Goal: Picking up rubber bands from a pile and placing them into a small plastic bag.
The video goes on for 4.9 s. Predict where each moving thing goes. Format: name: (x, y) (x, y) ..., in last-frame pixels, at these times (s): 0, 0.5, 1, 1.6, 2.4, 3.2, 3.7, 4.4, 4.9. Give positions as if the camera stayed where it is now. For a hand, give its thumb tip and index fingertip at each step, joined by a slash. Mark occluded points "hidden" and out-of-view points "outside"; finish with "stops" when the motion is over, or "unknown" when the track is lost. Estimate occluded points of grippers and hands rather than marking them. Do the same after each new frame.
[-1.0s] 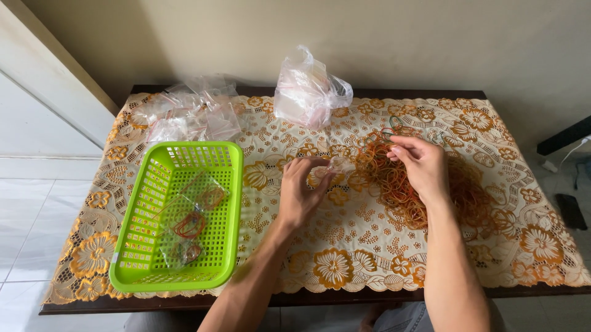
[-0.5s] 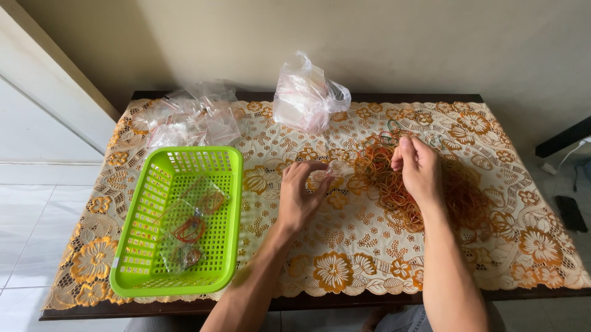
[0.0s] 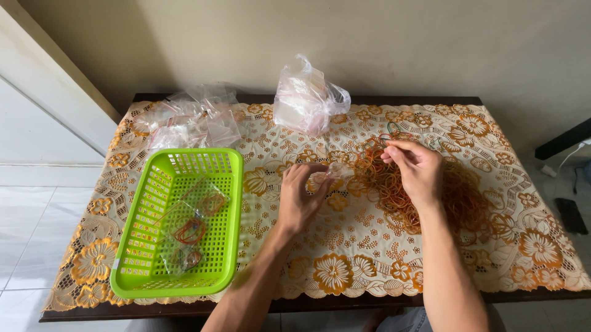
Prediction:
thin reddish rubber band: (384, 141) (338, 174) hidden hidden hidden hidden hidden hidden hidden
left hand: (330, 181)/(327, 171) (336, 185)/(332, 172) (335, 188)/(335, 172) (320, 163)/(317, 156) (322, 166)/(328, 166) (335, 176)/(332, 165) (332, 171)/(332, 164) (340, 186)/(328, 159) (343, 193)/(334, 152)
right hand: (391, 149)/(387, 143) (347, 175)/(341, 172) (331, 184)/(329, 191) (353, 169)/(349, 167) (354, 170)/(340, 172) (346, 173)/(340, 176) (349, 176)/(343, 174) (365, 158)/(358, 153) (369, 155)/(344, 166)

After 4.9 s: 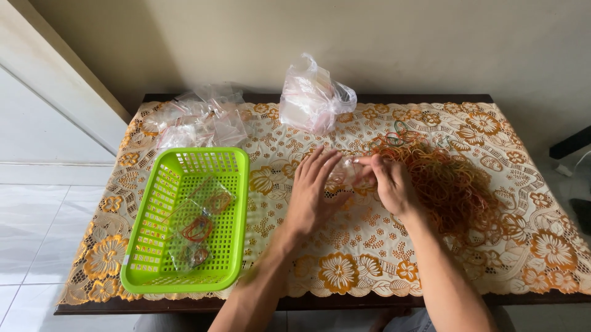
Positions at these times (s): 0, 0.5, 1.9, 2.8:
left hand: (348, 193)/(339, 152) (348, 187)/(340, 163) (339, 183)/(337, 167) (340, 183)/(334, 165)
right hand: (374, 155)/(349, 165) (365, 164)/(341, 167) (406, 153)/(404, 151) (413, 147)/(414, 161)

